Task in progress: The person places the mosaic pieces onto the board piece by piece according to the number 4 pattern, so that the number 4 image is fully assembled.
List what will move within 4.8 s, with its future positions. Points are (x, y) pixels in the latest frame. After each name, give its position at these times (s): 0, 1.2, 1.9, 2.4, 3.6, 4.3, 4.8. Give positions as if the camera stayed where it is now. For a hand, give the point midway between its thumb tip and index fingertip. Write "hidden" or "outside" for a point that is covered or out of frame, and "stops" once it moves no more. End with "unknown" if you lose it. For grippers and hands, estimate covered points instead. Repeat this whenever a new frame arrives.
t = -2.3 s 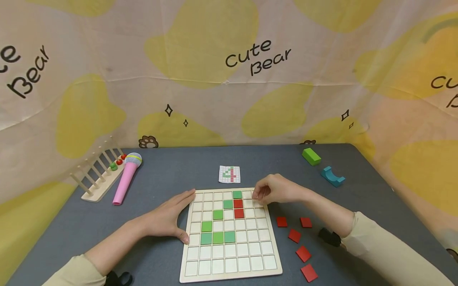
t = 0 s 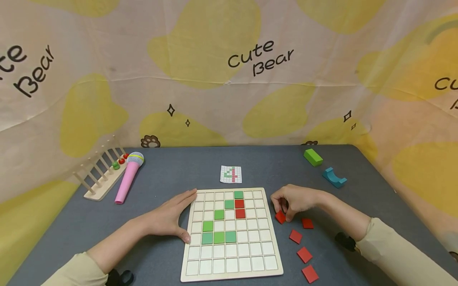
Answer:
red square mosaic tile: (281, 217) (269, 208) (248, 215) (242, 220) (241, 225) stops
right hand: (281, 218) (264, 207) (244, 214) (238, 217) (239, 222) (255, 211) (280, 221)

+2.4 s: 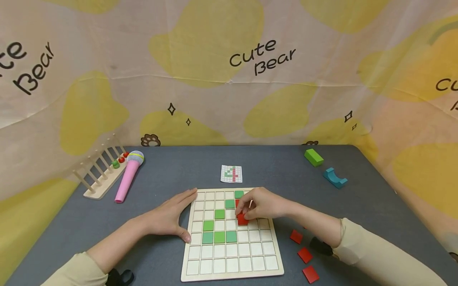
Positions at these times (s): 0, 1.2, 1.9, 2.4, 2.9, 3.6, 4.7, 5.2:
red square mosaic tile: (296, 236) (296, 236) (296, 236) (296, 236) (296, 236) (297, 237) (292, 229) (275, 221)
right hand: (239, 217) (240, 222) (256, 211) (281, 221) (292, 233) (292, 237) (290, 228) (272, 221)

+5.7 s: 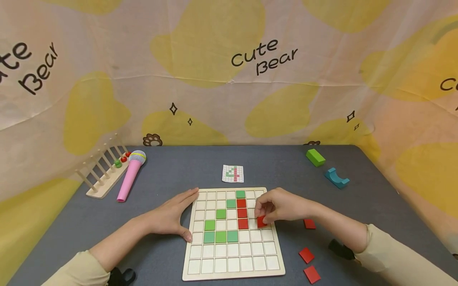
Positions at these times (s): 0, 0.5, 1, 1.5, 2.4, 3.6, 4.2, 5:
red square mosaic tile: (262, 222) (247, 228) (245, 234) stops
right hand: (258, 221) (245, 224) (243, 231) (243, 233) (256, 229) (305, 219) (309, 223) (305, 219)

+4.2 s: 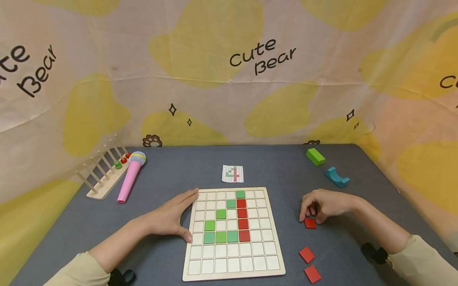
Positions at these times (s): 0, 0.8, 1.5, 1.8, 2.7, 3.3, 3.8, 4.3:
red square mosaic tile: (310, 223) (306, 218) (296, 212) (288, 212) (258, 229) (247, 246) (246, 250) (245, 250)
right hand: (308, 223) (305, 219) (293, 212) (284, 212) (254, 227) (245, 244) (244, 248) (244, 248)

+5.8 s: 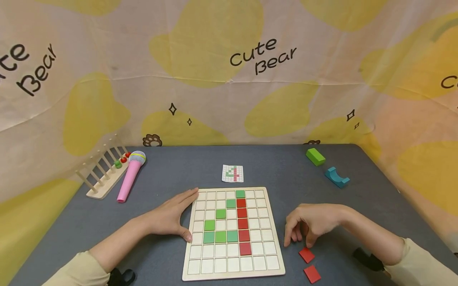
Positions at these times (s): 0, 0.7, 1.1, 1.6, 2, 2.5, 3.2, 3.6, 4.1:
red square mosaic tile: (306, 255) (306, 255) (307, 255) (302, 250) (299, 244) (288, 237) (268, 241) (257, 246) (248, 256)
right hand: (296, 249) (305, 256) (305, 257) (302, 252) (295, 243) (282, 236) (262, 239) (252, 244) (245, 254)

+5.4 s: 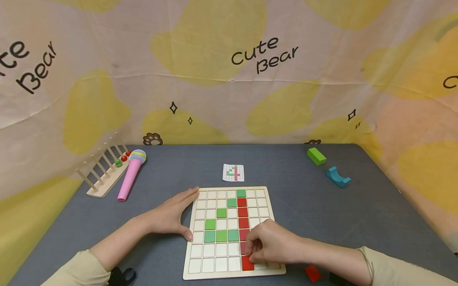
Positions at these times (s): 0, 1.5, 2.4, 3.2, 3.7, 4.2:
red square mosaic tile: (313, 273) (313, 273) (313, 273) (311, 269) (300, 261) (287, 248)
right hand: (247, 261) (306, 271) (310, 275) (307, 271) (297, 262) (284, 249)

